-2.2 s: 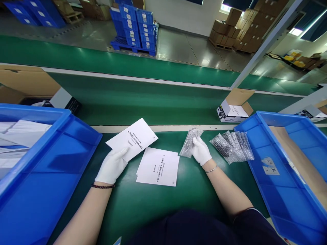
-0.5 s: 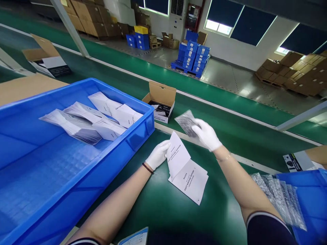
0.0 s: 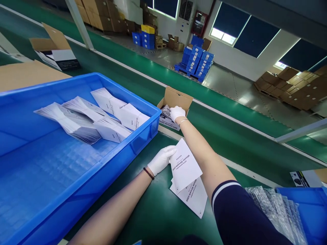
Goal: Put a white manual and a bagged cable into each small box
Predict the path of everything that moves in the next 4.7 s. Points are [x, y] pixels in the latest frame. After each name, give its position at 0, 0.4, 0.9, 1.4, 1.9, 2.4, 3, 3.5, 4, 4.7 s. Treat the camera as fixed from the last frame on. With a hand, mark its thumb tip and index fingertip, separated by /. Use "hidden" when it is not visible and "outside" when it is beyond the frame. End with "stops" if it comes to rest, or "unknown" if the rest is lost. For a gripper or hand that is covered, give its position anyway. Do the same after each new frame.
white manual: [184, 165] [188, 149] [192, 120] [208, 131] stops
white manual: [193, 193] [193, 193] [193, 193] [193, 193] [190, 181] [194, 168] [187, 155] [186, 153] stops
bagged cable: [168, 112] [175, 115] hidden hidden hidden hidden hidden hidden hidden hidden
bagged cable: hidden hidden hidden hidden hidden hidden [257, 202] [237, 193] [234, 189] [235, 188]
left hand: [179, 149]/[181, 150] [177, 146]/[178, 143] [171, 143]/[174, 139] [172, 144]/[175, 141] [173, 146]/[176, 143] [190, 169]/[191, 163] [187, 158]/[187, 147] [184, 156]/[185, 146] stops
right hand: [171, 112]/[170, 110] [177, 116]/[173, 114] [188, 129]/[182, 123] [182, 166]/[183, 153] [192, 195]/[184, 183] unknown

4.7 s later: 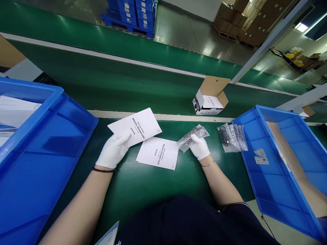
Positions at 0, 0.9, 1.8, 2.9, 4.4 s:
white manual: [135, 127] [136, 127] [137, 127] hidden [181, 97]
bagged cable: [193, 137] [190, 137] [190, 135] [97, 88] hidden
right hand: [191, 135]/[192, 133] [192, 132]/[194, 129] [187, 136]/[191, 129] [99, 82]/[102, 82] [150, 169]/[145, 149]

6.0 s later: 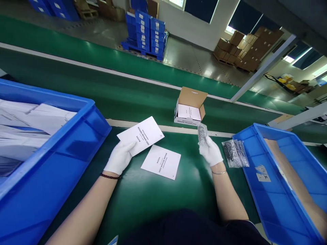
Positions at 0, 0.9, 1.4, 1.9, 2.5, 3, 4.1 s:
white manual: [141, 136] [142, 136] [142, 135] [144, 137] [142, 135] [137, 131] [151, 140]
bagged cable: [210, 141] [196, 143] [195, 142] [194, 141] [193, 140] [193, 141] [190, 136]
left hand: [139, 140]/[137, 129] [140, 139]/[139, 130] [140, 139]/[139, 130] [137, 138]/[138, 131] [132, 137]/[132, 137] [135, 138]/[134, 133] [139, 140]/[141, 136]

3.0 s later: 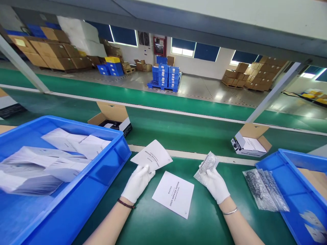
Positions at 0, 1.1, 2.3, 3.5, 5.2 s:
white manual: [152, 156] [162, 167] [147, 154] [234, 147] [234, 147]
white manual: [174, 194] [174, 194] [174, 194] [170, 187] [155, 162]
bagged cable: [206, 167] [203, 162] [148, 132] hidden hidden
left hand: [150, 163]/[150, 159] [153, 165]/[155, 162] [143, 159]/[144, 153] [143, 161]/[148, 155] [155, 166]/[154, 155]
right hand: [207, 169]/[207, 160] [201, 161]/[200, 154] [146, 129]/[146, 128] [168, 208]/[165, 191] [225, 166]/[223, 162]

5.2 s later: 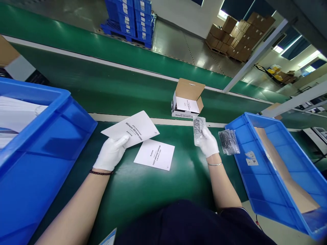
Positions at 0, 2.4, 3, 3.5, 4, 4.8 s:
white manual: [131, 130] [124, 138] [120, 145] [124, 141] [120, 124] [176, 103]
bagged cable: [199, 131] [184, 126] [99, 90] [114, 95] [126, 95] hidden
left hand: [132, 133]/[128, 123] [121, 132]/[121, 129] [119, 132]/[122, 131] [121, 131]/[125, 129] [115, 129]/[112, 122] [117, 129]/[119, 124]
right hand: [203, 129]/[202, 126] [182, 129]/[179, 127] [107, 89]/[104, 86] [112, 93]/[117, 93] [122, 129]/[113, 116] [141, 148]/[139, 131]

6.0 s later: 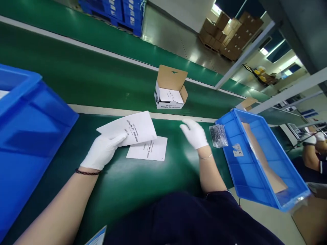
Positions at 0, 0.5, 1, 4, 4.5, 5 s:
white manual: [128, 129] [124, 125] [126, 126] hidden [110, 131] [116, 118]
bagged cable: hidden [216, 134] [186, 130] [173, 129] [94, 72] [104, 85]
right hand: [182, 127]/[181, 123] [214, 134]/[218, 136] [187, 129]/[184, 122] [174, 127]/[172, 124] [112, 78]/[108, 72] [104, 84]/[103, 79]

